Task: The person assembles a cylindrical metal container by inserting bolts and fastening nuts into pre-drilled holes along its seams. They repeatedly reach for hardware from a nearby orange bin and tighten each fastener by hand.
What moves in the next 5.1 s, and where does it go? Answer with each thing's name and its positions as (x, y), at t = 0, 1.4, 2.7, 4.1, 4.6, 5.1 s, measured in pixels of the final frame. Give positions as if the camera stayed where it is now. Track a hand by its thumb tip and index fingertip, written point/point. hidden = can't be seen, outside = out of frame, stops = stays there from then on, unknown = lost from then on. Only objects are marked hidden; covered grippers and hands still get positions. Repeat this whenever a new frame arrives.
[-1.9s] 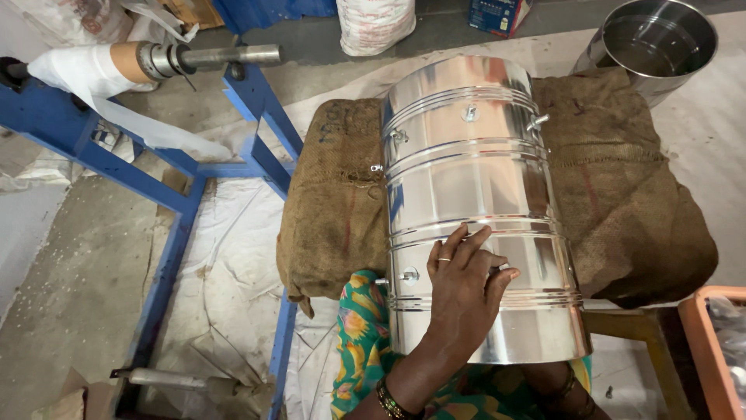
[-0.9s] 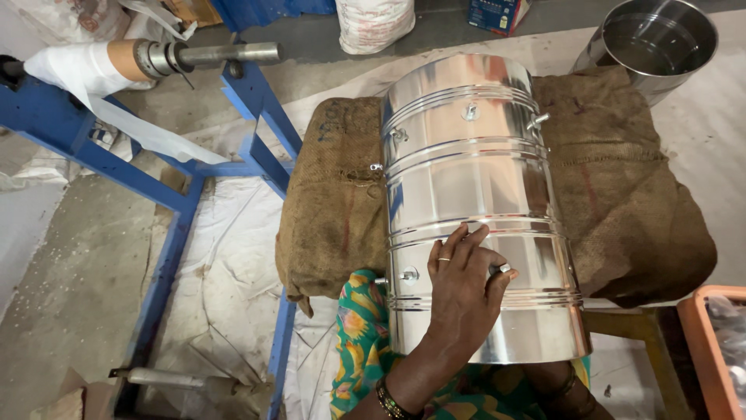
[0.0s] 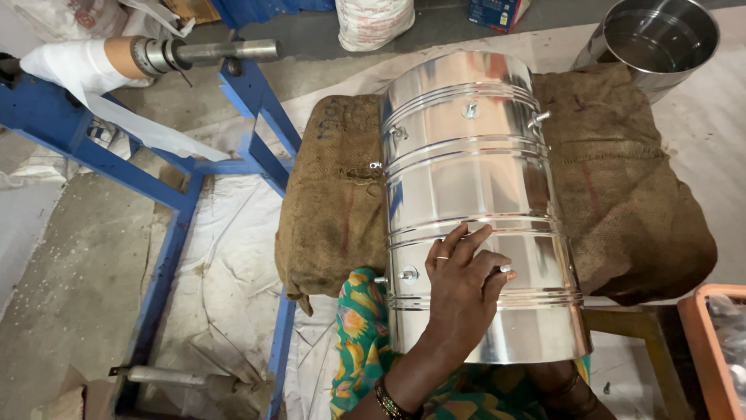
ribbed steel cylinder: (478, 207) (443, 190) (457, 194) (506, 189) stops
steel bolt: (504, 268) (412, 261) (378, 265) (379, 255) stops
left hand: (509, 275)/(504, 265) (423, 263)/(411, 250) (380, 266)/(380, 253) (487, 281)/(486, 244) stops
right hand: (534, 298)/(508, 289) (524, 339)/(522, 344) (548, 299)/(560, 271) outside (715, 402)/(722, 412) outside

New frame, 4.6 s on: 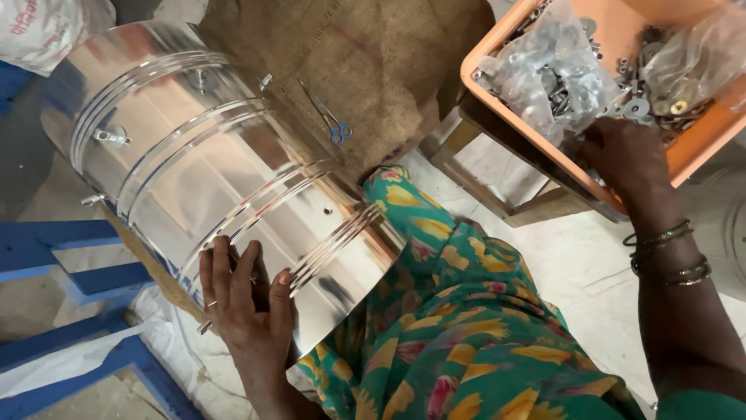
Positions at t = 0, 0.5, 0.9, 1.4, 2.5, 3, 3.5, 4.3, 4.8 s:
ribbed steel cylinder: (221, 184) (223, 182) (223, 186) (200, 213) (175, 256) (177, 259) (177, 268) (177, 268) (133, 316)
steel bolt: hidden hidden hidden hidden (266, 241) (228, 285) (238, 278) (237, 283) (279, 264)
flat metal washer: hidden hidden hidden hidden (217, 287) (229, 288) (233, 293) (236, 288) (279, 265)
left hand: (286, 269)/(253, 246) (284, 267)/(253, 244) (286, 268)/(254, 245) (279, 274)/(245, 257) (213, 292)/(203, 282) (230, 288)/(199, 280) (229, 292)/(203, 286) (223, 295)/(194, 286) (157, 399)/(147, 341)
right hand: (578, 144)/(590, 143) (667, 102)/(679, 98) (639, 103)/(652, 101) (535, 146)/(534, 142) (270, 246)/(250, 216) (231, 284)/(201, 253) (238, 276)/(224, 246) (238, 274)/(223, 271) (283, 256)/(277, 249)

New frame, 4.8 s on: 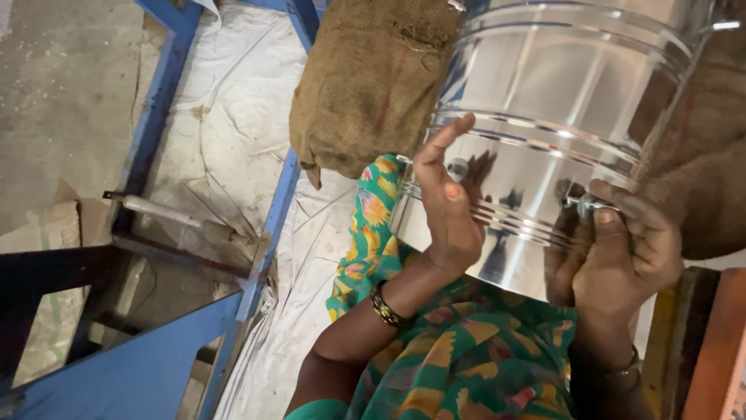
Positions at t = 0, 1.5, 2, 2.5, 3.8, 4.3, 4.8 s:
ribbed steel cylinder: (554, 117) (638, 87) (646, 81) (635, 87) (621, 98) (612, 89) (605, 86)
steel bolt: (585, 204) (545, 178) (539, 174) (534, 170) (540, 176) (536, 173) (550, 175)
flat metal washer: (584, 205) (545, 181) (540, 178) (535, 175) hidden hidden hidden
left hand: (452, 186)/(452, 126) (545, 185)/(555, 168) (539, 180)/(552, 160) (532, 176)/(545, 159) (541, 183)/(546, 169) (543, 181)/(550, 163) (554, 181)/(557, 164)
right hand: (605, 206)/(614, 198) (708, 259)/(724, 238) unknown

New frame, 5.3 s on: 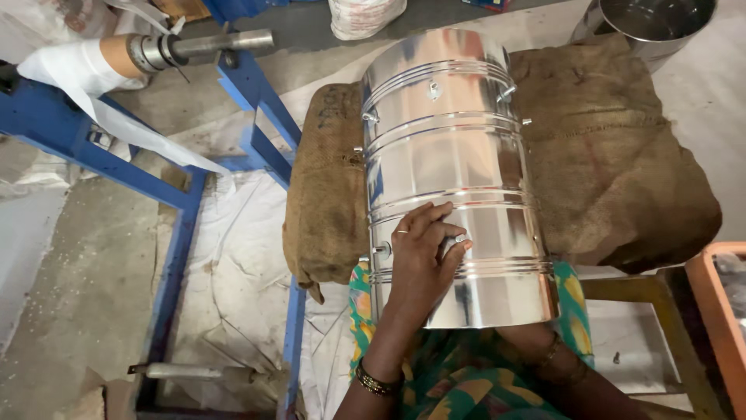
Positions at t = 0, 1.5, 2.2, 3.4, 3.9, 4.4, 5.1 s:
right hand: (480, 295)/(473, 272) (497, 287)/(487, 270) (490, 295)/(485, 273) (508, 289)/(488, 276) (506, 285)/(485, 273) (509, 281)/(486, 270) (514, 278)/(490, 268)

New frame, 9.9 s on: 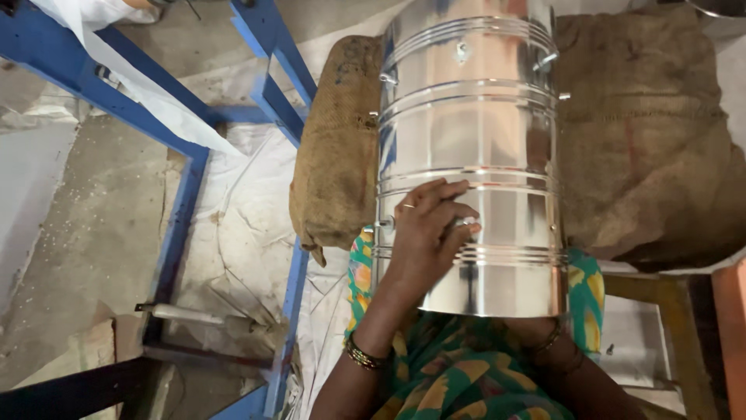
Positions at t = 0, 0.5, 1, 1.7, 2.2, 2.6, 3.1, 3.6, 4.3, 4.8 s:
ribbed steel cylinder: (469, 152) (445, 152) (451, 153) (448, 140) (460, 148) (490, 154) (476, 164) (451, 167) (472, 170) (470, 170)
steel bolt: (469, 220) (409, 217) (416, 218) (402, 212) (438, 217) (444, 220) (396, 232) (374, 235) (384, 236) (384, 235)
flat metal washer: hidden hidden (420, 221) (408, 214) (405, 221) (402, 226) (400, 233) (380, 235) (388, 237) (389, 235)
left hand: (474, 230)/(470, 218) (418, 223)/(414, 212) (423, 224)/(419, 215) (409, 213)/(408, 207) (442, 222)/(438, 212) (448, 228)/(446, 215) (396, 233)/(395, 225) (375, 235)/(375, 229) (385, 238)/(382, 232) (383, 238)/(383, 232)
right hand: (509, 278)/(492, 263) (491, 321)/(490, 311) (502, 280)/(495, 283) (515, 273)/(507, 274) (495, 279)/(503, 254) (528, 292)/(521, 291) (526, 310)/(531, 298) (544, 341)/(551, 340) (478, 276)/(476, 270) (473, 269)/(470, 262)

